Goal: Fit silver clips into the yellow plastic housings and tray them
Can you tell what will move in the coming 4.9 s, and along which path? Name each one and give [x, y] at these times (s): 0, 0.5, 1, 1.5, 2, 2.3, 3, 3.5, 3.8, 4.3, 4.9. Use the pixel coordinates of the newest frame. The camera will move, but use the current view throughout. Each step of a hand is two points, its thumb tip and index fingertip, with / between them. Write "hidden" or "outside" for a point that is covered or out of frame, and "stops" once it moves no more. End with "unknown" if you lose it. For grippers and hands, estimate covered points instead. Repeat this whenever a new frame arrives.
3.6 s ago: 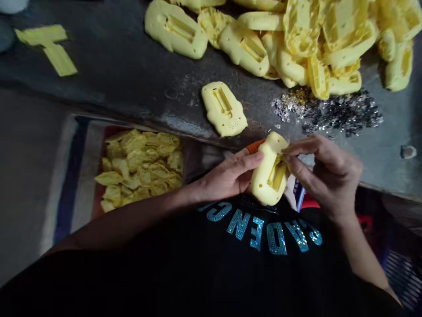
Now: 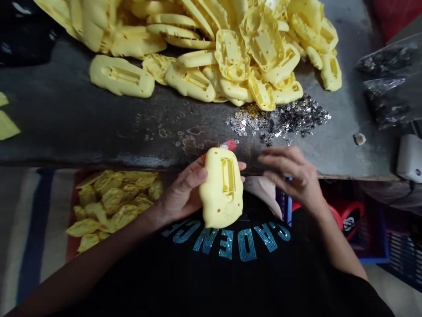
yellow plastic housing: [222, 187] [220, 185] [236, 183] [242, 186] [247, 190] [246, 195] [248, 195] [245, 199] [246, 197] [248, 197] [230, 159]
small silver clip: hidden hidden [289, 141] [289, 148] [275, 161] [263, 166] [266, 171] [259, 168] hidden hidden hidden
left hand: [208, 165]/[231, 153] [209, 154]/[238, 150] [233, 149]/[252, 153] [242, 151]/[258, 156] [249, 158]/[267, 166] [248, 160]/[267, 166] [247, 164]/[265, 162] [244, 166]/[265, 162] [251, 176]/[259, 156] [249, 198]/[259, 177] [231, 184]/[236, 145]
right hand: [261, 173]/[255, 159] [281, 157]/[280, 159] [293, 143]/[290, 139] [290, 152]/[290, 148] [278, 166]/[276, 163] [271, 174]/[260, 171] [271, 177]/[261, 171] [271, 176]/[258, 169] [260, 180]/[258, 167] [265, 181]/[266, 173] [279, 162]/[276, 160]

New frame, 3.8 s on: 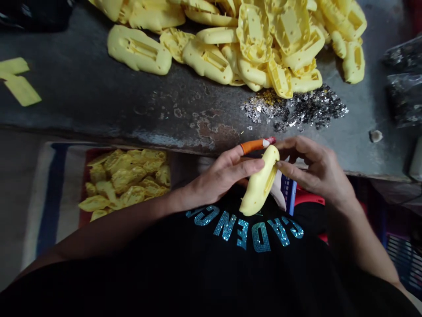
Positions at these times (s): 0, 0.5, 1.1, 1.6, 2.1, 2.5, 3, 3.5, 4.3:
yellow plastic housing: [260, 181] [261, 182] [246, 141] [257, 158] [258, 166] [258, 164] [264, 168] [238, 152] [235, 153]
small silver clip: hidden hidden [292, 145] [276, 158] [269, 157] [273, 154] hidden hidden hidden
left hand: [269, 158]/[273, 143] [264, 181]/[271, 165] [248, 165]/[253, 129] [246, 142]/[265, 154] [250, 151]/[271, 164] [248, 149]/[269, 163] [259, 186]/[264, 155] [228, 161]/[234, 139] [220, 144]/[242, 136]
right hand: [274, 166]/[273, 153] [278, 168]/[280, 160] [292, 152]/[288, 150] [279, 162]/[280, 159] [276, 164]/[268, 160] [281, 162]/[270, 159] [266, 165]/[271, 137] [261, 147]/[259, 133] [269, 163]/[266, 160]

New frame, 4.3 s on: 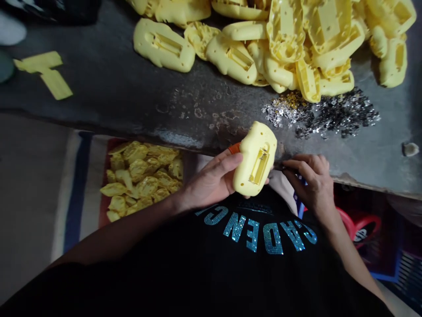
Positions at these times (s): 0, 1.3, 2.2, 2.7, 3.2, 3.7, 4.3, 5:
yellow plastic housing: [255, 159] [267, 179] [263, 177] [257, 180] [174, 174] hidden hidden hidden
yellow plastic housing: [286, 31] [286, 31] [286, 31] [286, 31] [286, 31] [272, 30] [292, 184] [270, 157]
left hand: [242, 151]/[260, 140] [261, 162]/[284, 168] [256, 163]/[281, 163] [254, 188]/[264, 170] [156, 182]/[154, 158] [173, 159]/[178, 134] [277, 205]/[297, 140] [256, 134]/[278, 131]
right hand: [285, 169]/[282, 166] [283, 166]/[278, 165] [284, 168]/[281, 166] [266, 170]/[269, 142] [251, 108]/[246, 96] [280, 88]/[285, 86] [283, 210]/[268, 205] [322, 132]/[320, 128]

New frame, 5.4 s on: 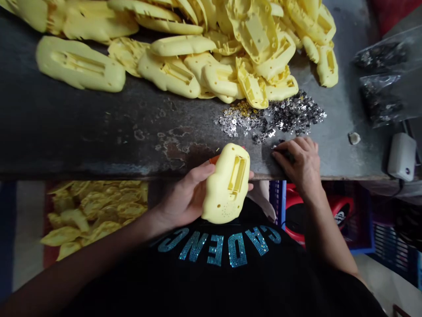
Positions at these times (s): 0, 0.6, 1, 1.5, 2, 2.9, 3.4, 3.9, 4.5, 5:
yellow plastic housing: [227, 184] [228, 199] [232, 206] [232, 208] [229, 210] [241, 204] [243, 194] [208, 155] [224, 171] [223, 171]
small silver clip: [274, 148] [253, 169] [254, 175] [259, 180] [251, 176] hidden hidden hidden hidden hidden
left hand: [212, 163]/[243, 157] [226, 170]/[256, 171] [227, 175]/[256, 178] [228, 175]/[260, 177] [224, 174]/[255, 174] [240, 216]/[253, 180] [225, 214]/[248, 164] [207, 191]/[215, 120] [182, 151]/[235, 145] [188, 152]/[233, 145]
right hand: [275, 150]/[276, 151] [257, 176]/[252, 176] [259, 183]/[251, 183] [264, 180]/[253, 181] [263, 181]/[246, 179] [256, 188]/[260, 174] [262, 181]/[264, 172] [284, 144]/[283, 142] [303, 142]/[299, 141] [354, 131]/[355, 142]

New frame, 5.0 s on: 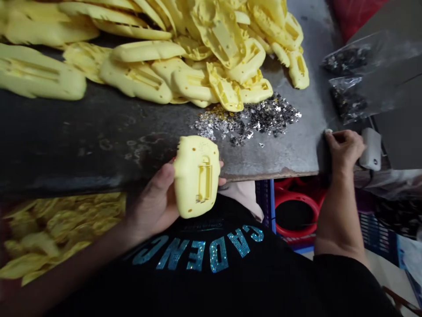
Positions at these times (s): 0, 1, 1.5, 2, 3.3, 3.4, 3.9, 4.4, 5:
yellow plastic housing: [196, 176] [200, 187] [198, 198] [202, 196] [154, 177] [152, 176] [159, 173] [163, 177] [179, 182]
small silver clip: hidden [220, 183] [206, 184] hidden hidden hidden hidden hidden hidden
left hand: [155, 160]/[208, 150] [176, 171]/[221, 161] [181, 172]/[229, 166] [182, 169]/[229, 172] [95, 175]/[177, 155] [90, 171]/[178, 155] [109, 166]/[184, 155] [115, 160]/[189, 158] [155, 163]/[206, 165]
right hand: [328, 129]/[330, 139] [226, 186]/[213, 188] [217, 191]/[198, 193] [224, 184]/[207, 186] [231, 137]/[226, 136] [231, 139]/[226, 138] [228, 150]/[224, 150] [230, 155]/[222, 151] [232, 179]/[230, 179]

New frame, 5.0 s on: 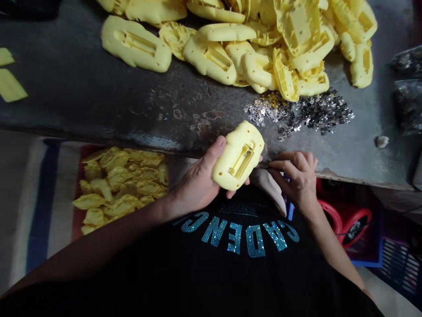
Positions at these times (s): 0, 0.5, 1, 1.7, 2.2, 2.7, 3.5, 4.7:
yellow plastic housing: [238, 156] [238, 159] [249, 173] [252, 180] [249, 174] [250, 177] [260, 177] hidden
left hand: [232, 132]/[258, 146] [235, 138]/[258, 145] [242, 152]/[265, 161] [247, 159]/[271, 164] [240, 152]/[267, 160] [240, 159]/[268, 159] [259, 215]/[258, 151] [111, 206]/[86, 184]
right hand: [271, 166]/[268, 166] [270, 167]/[270, 167] [274, 172]/[278, 168] [270, 164]/[266, 164] [270, 161]/[267, 163] [271, 172]/[258, 168] [259, 180]/[276, 143] [251, 74]/[264, 80]

